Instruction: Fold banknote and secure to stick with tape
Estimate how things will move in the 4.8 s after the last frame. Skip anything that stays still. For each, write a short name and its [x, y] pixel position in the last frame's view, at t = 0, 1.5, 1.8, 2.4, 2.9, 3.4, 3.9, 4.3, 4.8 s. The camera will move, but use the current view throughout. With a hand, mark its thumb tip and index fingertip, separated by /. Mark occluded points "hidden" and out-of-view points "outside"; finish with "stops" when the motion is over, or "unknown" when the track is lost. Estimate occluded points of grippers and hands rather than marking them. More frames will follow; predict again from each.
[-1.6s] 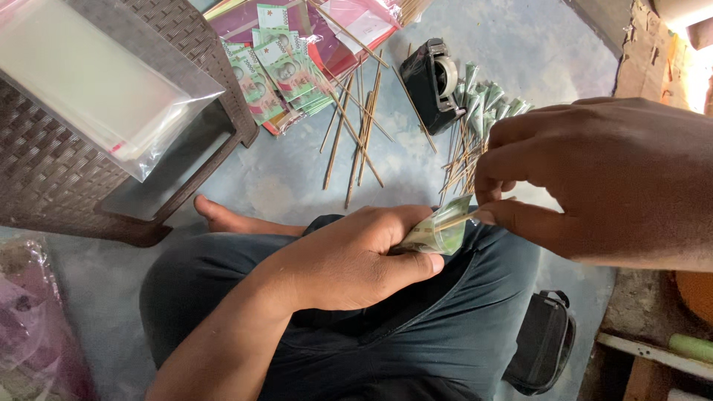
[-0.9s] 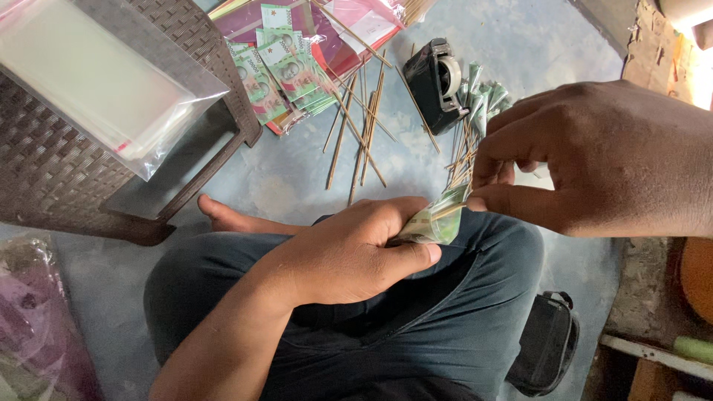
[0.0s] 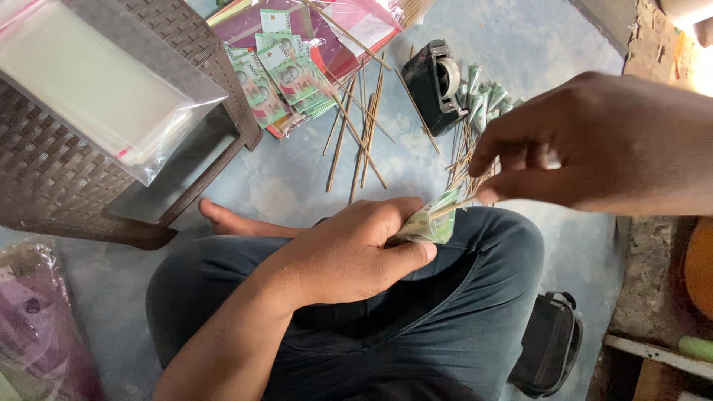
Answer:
green banknote cone: [430, 222] [384, 160] [384, 166] [395, 180] [416, 204] [448, 232] [435, 184] [447, 164] [438, 156]
thin bamboo stick: [451, 207] [389, 233] [393, 237] [402, 248] hidden hidden hidden [397, 175] [392, 164]
left hand: [428, 246]/[408, 252] [421, 201]/[407, 216] [423, 202]/[411, 217] [430, 212]/[425, 218] [445, 235]/[415, 242] [444, 245]/[433, 243] [419, 196]/[423, 194] [416, 180]/[424, 175] [408, 165]/[407, 169]
right hand: [482, 193]/[479, 190] [387, 245]/[384, 238] [392, 247]/[390, 241] [402, 247]/[397, 242] [418, 255]/[421, 239] [454, 226]/[442, 209] [457, 155]/[455, 164] [484, 143]/[449, 157] [468, 149]/[426, 148]

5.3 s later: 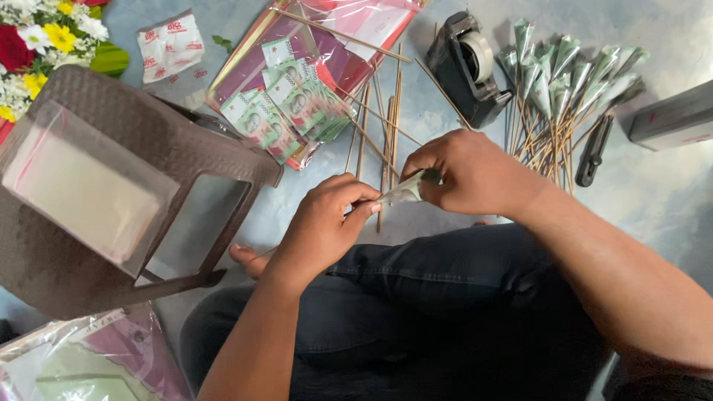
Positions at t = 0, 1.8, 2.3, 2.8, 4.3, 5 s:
green banknote cone: [409, 188] [547, 94] hidden hidden hidden hidden
thin bamboo stick: [350, 212] [541, 153] hidden hidden hidden hidden
green banknote: hidden hidden hidden hidden [377, 195] [375, 221]
left hand: [375, 204]/[378, 205] [328, 309]/[329, 308] outside [129, 289]/[69, 297] [373, 196]/[373, 182] [387, 196]/[385, 163]
right hand: [419, 192]/[398, 181] [535, 121]/[552, 131] [476, 143]/[487, 145] [409, 143]/[415, 133] [423, 175]/[416, 130] [409, 184]/[402, 188]

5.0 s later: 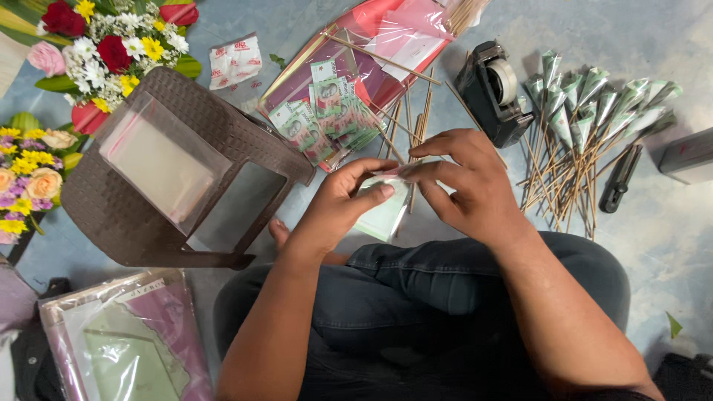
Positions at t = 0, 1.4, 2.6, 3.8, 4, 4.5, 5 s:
green banknote: [382, 205] [396, 198] [380, 205] [386, 205] [394, 208] [381, 182] [380, 201]
left hand: [394, 185]/[396, 159] [371, 179]/[388, 170] [355, 176]/[374, 181] [367, 185]/[375, 189] [380, 200]/[385, 198] [373, 193]/[382, 184] [382, 216]/[369, 190]
right hand: [412, 173]/[407, 177] [406, 195]/[405, 180] [386, 208]/[380, 205] [403, 199]/[389, 188] [404, 194]/[392, 189] [409, 199]/[403, 155] [391, 219]/[388, 190]

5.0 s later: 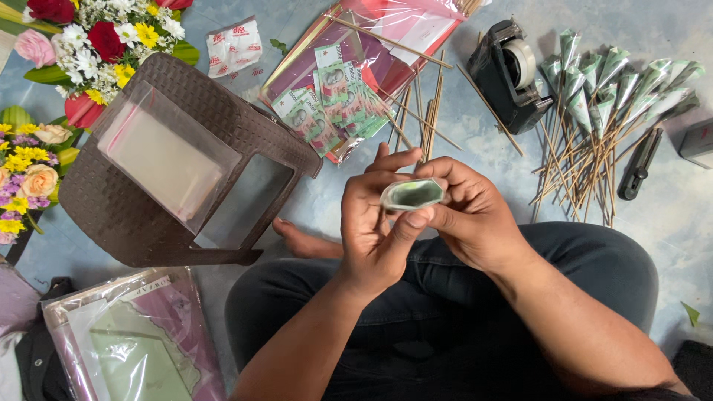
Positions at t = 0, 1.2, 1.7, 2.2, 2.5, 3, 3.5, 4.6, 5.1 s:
green banknote: [411, 195] [416, 230] [401, 225] [406, 224] [408, 201] [409, 187] [409, 195] [415, 193] [414, 192]
piece of clear tape: hidden hidden hidden hidden hidden [436, 220] [420, 212] hidden hidden
left hand: [419, 213]/[403, 184] [396, 235]/[397, 249] [366, 230]/[380, 255] [379, 237]/[385, 261] [386, 214]/[388, 234] [373, 241]/[389, 251] [384, 252]/[398, 255] [399, 211]/[392, 221] [389, 198]/[394, 200]
right hand: [421, 214]/[416, 182] [527, 97]/[530, 101] [553, 106]/[558, 110] [546, 125]/[552, 134] [491, 151]/[489, 152] [442, 217]/[453, 180] [423, 208]/[443, 174] [423, 224]/[452, 179] [421, 220]/[424, 157]

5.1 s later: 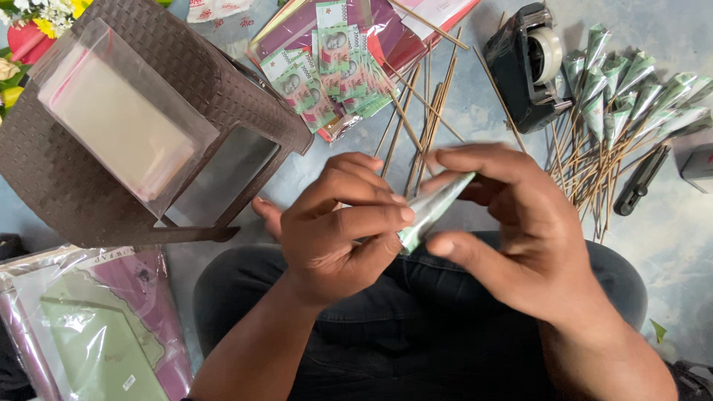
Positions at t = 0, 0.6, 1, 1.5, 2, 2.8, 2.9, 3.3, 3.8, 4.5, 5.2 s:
green banknote: [432, 208] [444, 226] [432, 232] [421, 229] [438, 198] [405, 195] [403, 194] [370, 166] [222, 123] [220, 128] [244, 123]
thin bamboo stick: hidden hidden hidden hidden hidden hidden hidden hidden hidden [441, 123] [507, 50]
left hand: [400, 212]/[409, 218] [432, 223]/[449, 194] [434, 225]/[455, 198] [427, 228]/[442, 214] [384, 279]/[437, 156] [420, 207]/[412, 192] [419, 208]/[410, 194] [401, 179]/[380, 174] [275, 121]/[281, 141] [270, 126]/[276, 136] [297, 123]/[295, 135]
right hand: [435, 241]/[448, 166] [421, 238]/[458, 211] [412, 236]/[445, 220] [407, 240]/[416, 224] [468, 162]/[464, 176] [424, 218]/[418, 195] [424, 213]/[413, 197] [435, 193]/[443, 135] [398, 169]/[390, 145] [450, 138]/[445, 126] [489, 69]/[502, 52]

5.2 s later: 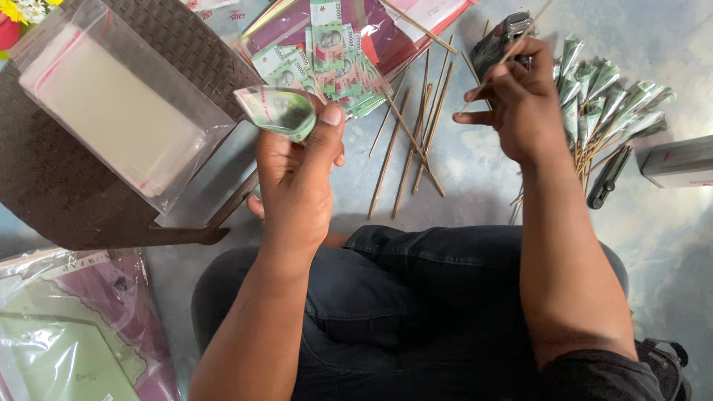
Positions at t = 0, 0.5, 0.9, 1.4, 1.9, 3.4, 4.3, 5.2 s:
green banknote: [278, 111] [369, 137] [415, 170] [432, 187] [406, 172] [418, 177] [439, 158] [412, 146]
thin bamboo stick: [510, 53] [585, 72] [583, 86] [616, 94] hidden [469, 160] [451, 148] [428, 140]
left hand: [334, 113]/[328, 125] [404, 148]/[392, 147] [444, 192]/[425, 188] [457, 211]/[440, 206] [437, 195]/[406, 197] [442, 200]/[426, 198] [451, 177]/[436, 183] [412, 168]/[386, 182]
right hand: [492, 72]/[506, 55] [548, 95]/[587, 71] [515, 137]/[557, 111] [508, 159]/[553, 134] unknown

